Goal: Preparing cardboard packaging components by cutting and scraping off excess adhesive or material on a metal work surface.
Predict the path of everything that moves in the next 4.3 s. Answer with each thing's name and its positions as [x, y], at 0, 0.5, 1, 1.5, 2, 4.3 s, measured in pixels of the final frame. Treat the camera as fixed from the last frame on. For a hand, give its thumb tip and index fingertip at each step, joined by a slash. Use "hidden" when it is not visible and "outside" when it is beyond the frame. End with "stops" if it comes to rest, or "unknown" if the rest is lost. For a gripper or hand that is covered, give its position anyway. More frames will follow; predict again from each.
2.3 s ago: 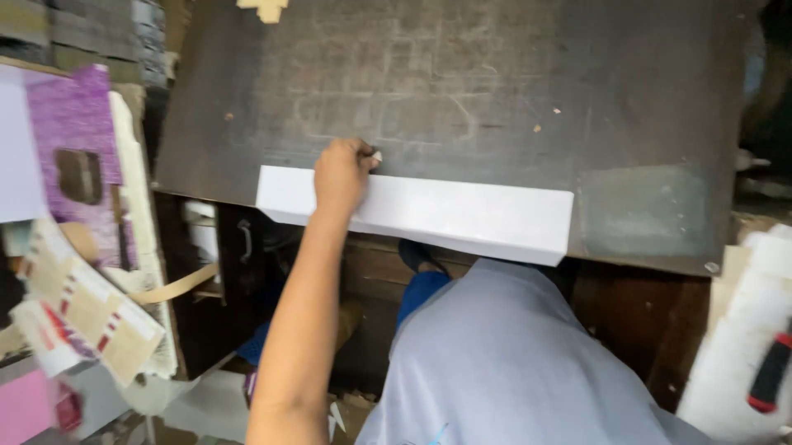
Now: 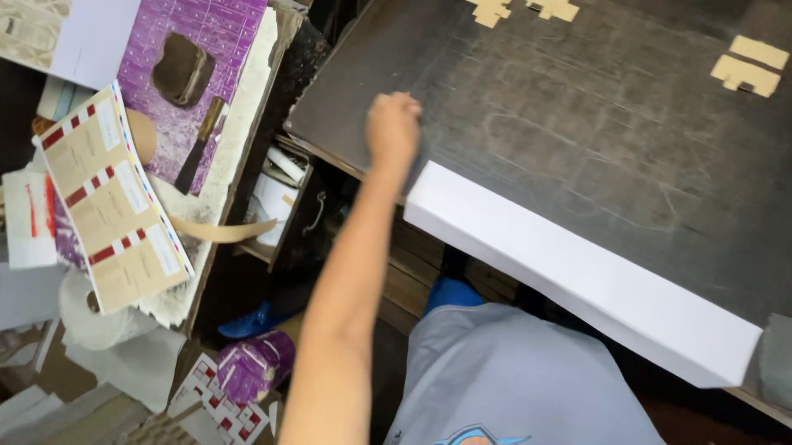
long white folded paper strip: [575, 272] [575, 272] [575, 272] [575, 272] [575, 272] [500, 145]
left hand: [417, 113]/[417, 111] [429, 117]/[442, 116] [507, 111]/[502, 117] [741, 255]/[737, 253] outside [345, 278]/[337, 265]

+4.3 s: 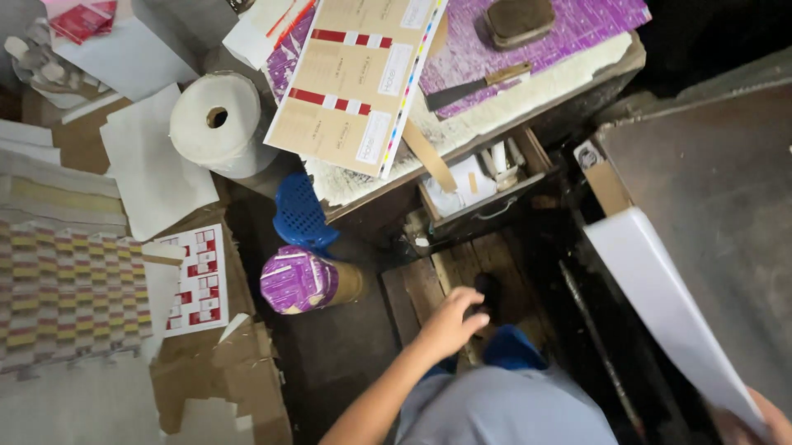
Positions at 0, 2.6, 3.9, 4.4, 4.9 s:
long white folded paper strip: [674, 319] [480, 54] stops
tan printed packaging sheet with red stripes: [359, 68] outside outside outside outside
left hand: [482, 320]/[478, 299] [615, 406]/[662, 380] outside outside outside
right hand: [729, 397]/[745, 367] outside outside outside outside

